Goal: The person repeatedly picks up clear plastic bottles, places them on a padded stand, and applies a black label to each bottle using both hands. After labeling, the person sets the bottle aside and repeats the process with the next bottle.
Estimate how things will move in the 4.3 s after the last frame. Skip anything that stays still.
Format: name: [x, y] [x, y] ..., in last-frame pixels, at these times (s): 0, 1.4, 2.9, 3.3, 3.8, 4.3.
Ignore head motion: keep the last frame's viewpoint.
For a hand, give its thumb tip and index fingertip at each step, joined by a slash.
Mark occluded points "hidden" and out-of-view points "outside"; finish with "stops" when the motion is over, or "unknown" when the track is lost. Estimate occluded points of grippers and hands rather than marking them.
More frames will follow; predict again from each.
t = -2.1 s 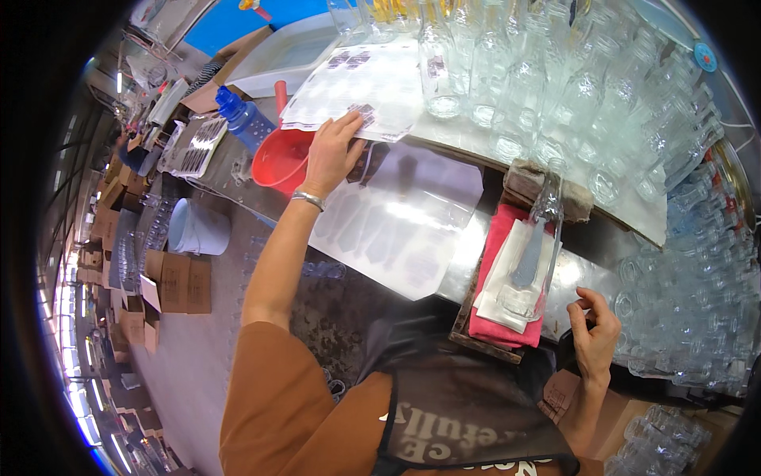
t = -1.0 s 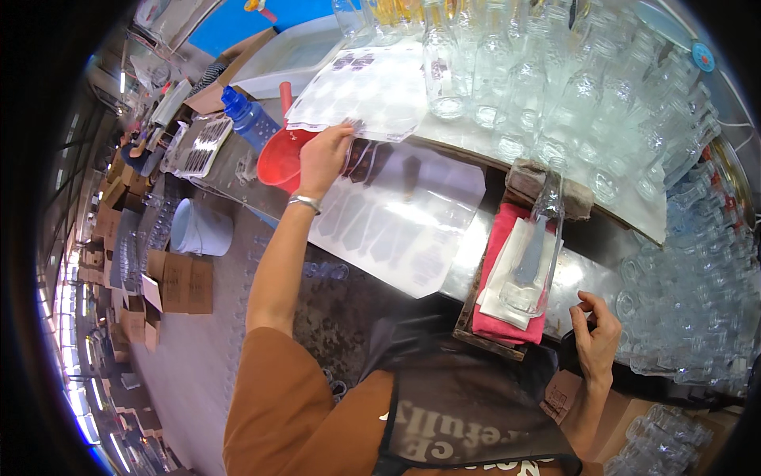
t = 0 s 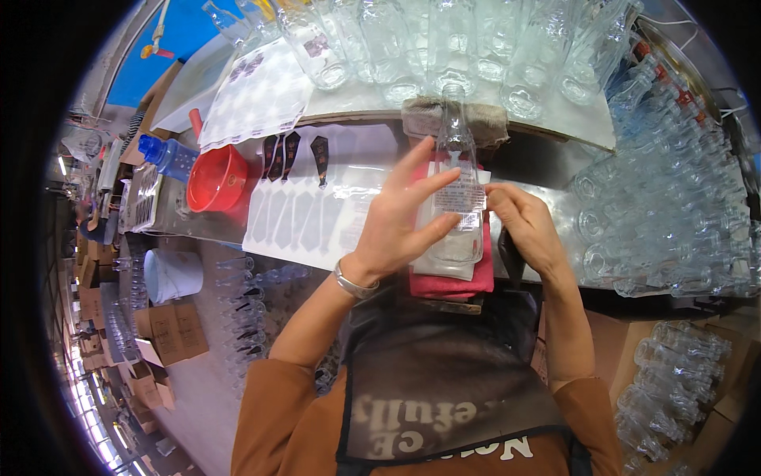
black squeegee card: [510, 253] [498, 260] hidden [444, 238] [494, 135] [476, 168]
left hand: [450, 221]/[454, 178] [451, 219]/[453, 172] [457, 268]/[400, 175] [448, 272]/[404, 181] [438, 267]/[398, 170] [469, 101]/[453, 81]
right hand: [488, 201]/[483, 192] [474, 208]/[472, 193] [455, 192]/[438, 187] [472, 212]/[462, 201] [490, 156]/[490, 135] [494, 196]/[490, 175]

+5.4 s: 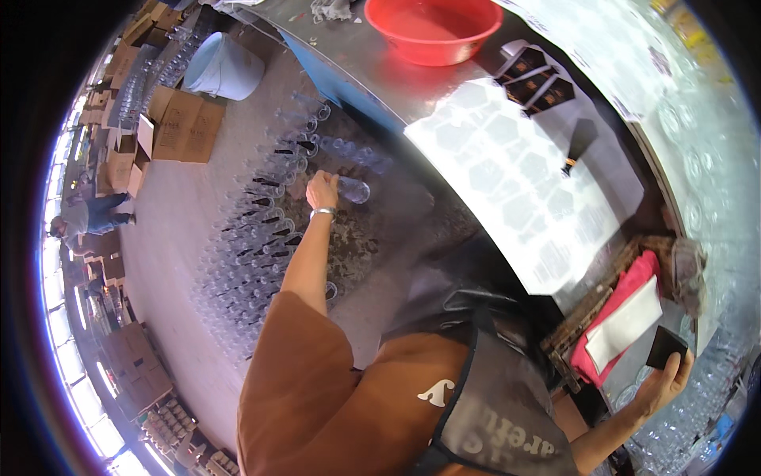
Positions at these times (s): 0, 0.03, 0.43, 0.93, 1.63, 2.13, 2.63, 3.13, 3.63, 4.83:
clear glass bottle: [350, 189] [348, 188] [341, 173] hidden hidden hidden hidden hidden hidden hidden
clear glass bottle: hidden hidden hidden hidden [743, 317] [643, 298] [643, 301] [626, 299] [630, 302] [632, 295]
black squeegee card: [666, 349] [667, 349] [665, 339] [650, 327] [734, 356] [675, 369] [592, 395] [598, 393] [603, 391] hidden
black tie-shaped label: [579, 143] [579, 143] [579, 143] [579, 143] [579, 143] [579, 143] [579, 143] [579, 143] [535, 182] [616, 261]
left hand: [339, 177]/[330, 180] [336, 175]/[328, 179] [327, 167]/[321, 172] [294, 166]/[289, 164] [602, 247]/[622, 236] [664, 330]/[666, 288] [666, 335]/[669, 279] [624, 341]/[651, 291] [502, 240]/[514, 185] [624, 267]/[622, 269]
right hand: [675, 358]/[680, 345] [676, 356]/[679, 343] [677, 345]/[678, 334] [660, 325]/[667, 309] unknown

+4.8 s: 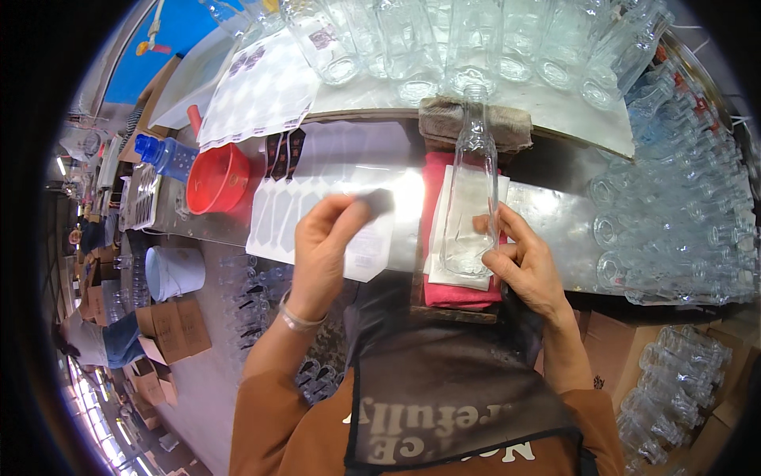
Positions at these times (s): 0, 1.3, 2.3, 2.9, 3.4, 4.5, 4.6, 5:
black squeegee card: hidden [513, 229] [526, 259] [511, 292] [508, 294] [530, 189] [519, 167] [512, 135]
black tie-shaped label: [376, 203] [477, 215] [479, 213] [472, 209] [474, 208] [478, 214] stops
left hand: [359, 207]/[367, 208] [474, 215]/[473, 152] [469, 237]/[445, 171] [464, 240]/[447, 175] [465, 237]/[453, 174] [472, 205]/[473, 152] [471, 206]/[471, 151] [475, 210]/[450, 137]
right hand: [485, 259]/[491, 204] [494, 153]/[484, 159] [501, 196]/[490, 188] [486, 243]/[491, 207] [483, 242]/[493, 205] [540, 181]/[536, 157] [530, 162]/[526, 134] [521, 129]/[515, 102]

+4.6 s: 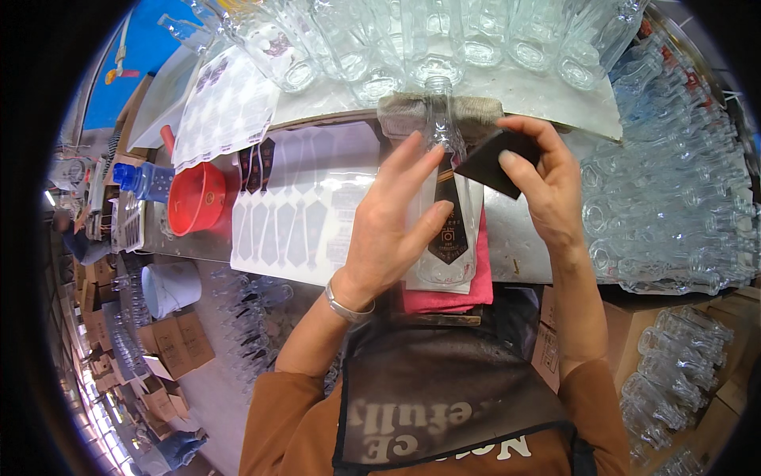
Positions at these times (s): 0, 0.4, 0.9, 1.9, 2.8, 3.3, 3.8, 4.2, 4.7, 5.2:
black squeegee card: [493, 162] [481, 128] [493, 106] [502, 202] [434, 283] [483, 135] [423, 299] [467, 116] [504, 129] [515, 163]
left hand: [444, 208]/[438, 150] [448, 212]/[414, 137] [443, 193]/[411, 140] [438, 136]/[446, 158] [446, 286]/[397, 202] [435, 279]/[403, 197] [443, 277]/[413, 202] [444, 282]/[390, 193] [417, 132]/[428, 161] [436, 129]/[443, 161]
right hand: [504, 155]/[499, 124] [491, 121]/[482, 91] [513, 92]/[495, 74] [489, 140]/[474, 148] [460, 285]/[438, 271] [490, 171]/[478, 146] [454, 325]/[437, 315] [476, 134]/[470, 106] [531, 118]/[515, 90] [539, 148]/[523, 123]

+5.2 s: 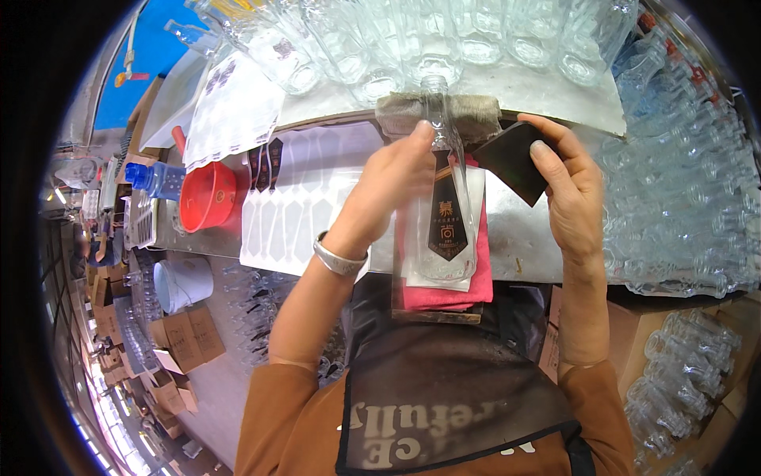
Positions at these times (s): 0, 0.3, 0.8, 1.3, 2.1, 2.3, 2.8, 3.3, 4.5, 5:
clear glass bottle: [446, 193] [450, 193] [452, 195] [451, 195] [454, 185] [454, 188] [464, 188] [454, 200] [457, 190] [457, 190]
black squeegee card: [512, 161] [497, 161] [481, 136] [463, 160] [431, 283] [466, 181] [504, 303] hidden [522, 285] [517, 291]
clear barcode label: hidden hidden hidden hidden hidden hidden hidden hidden [229, 134] [440, 187]
left hand: [433, 128]/[443, 160] [426, 137]/[450, 155] [414, 141]/[440, 150] [402, 147]/[426, 147] [451, 268]/[402, 199] [450, 273]/[409, 199] [462, 284]/[419, 193] [449, 281]/[415, 210] [240, 151]/[235, 132] [456, 260]/[457, 191]
right hand: [536, 144]/[520, 120] [508, 155]/[502, 121] [494, 138]/[482, 107] [479, 169]/[458, 140] [472, 298]/[445, 292] [497, 199]/[471, 178] [494, 227]/[460, 242] [476, 261]/[479, 231] [520, 234]/[520, 213] [512, 237]/[511, 216]

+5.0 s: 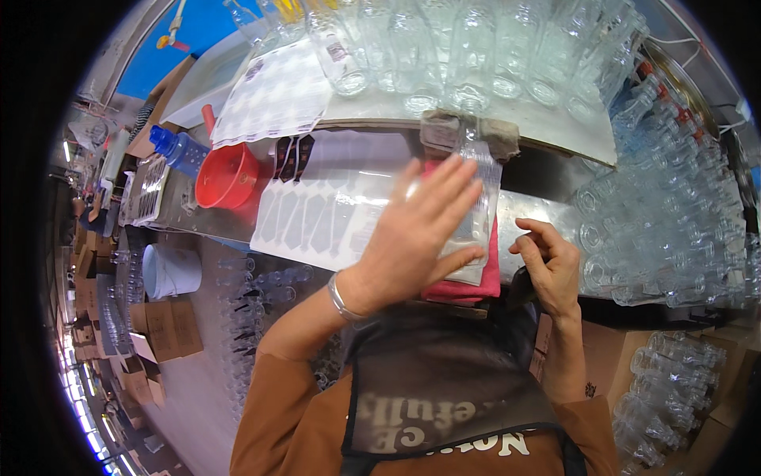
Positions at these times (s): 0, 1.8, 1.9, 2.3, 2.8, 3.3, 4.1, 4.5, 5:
clear glass bottle: [473, 202] [467, 201] [465, 200] [469, 200] [469, 191] [464, 195] [467, 194] [461, 198] [387, 251]
black squeegee card: [521, 289] [509, 193] [497, 192] [479, 169] [431, 219] [450, 205] [474, 205] [481, 329] [545, 276]
clear barcode label: [478, 178] [470, 210] [468, 210] [463, 207] [463, 207] [463, 207] [463, 207] [463, 207] hidden
left hand: [475, 249]/[486, 188] [466, 225]/[468, 177] [466, 225]/[466, 174] [461, 273]/[429, 190] [465, 272]/[413, 189] [447, 273]/[408, 191] [410, 195]/[395, 137] [480, 127]/[456, 104] [372, 212]/[365, 167]
right hand: [520, 241]/[520, 224] [522, 179]/[523, 157] [516, 181]/[516, 158] [491, 163]/[478, 140] [463, 221]/[444, 214] [487, 217]/[474, 202] [478, 210]/[467, 194] [491, 316]/[483, 304] [552, 280]/[556, 263]

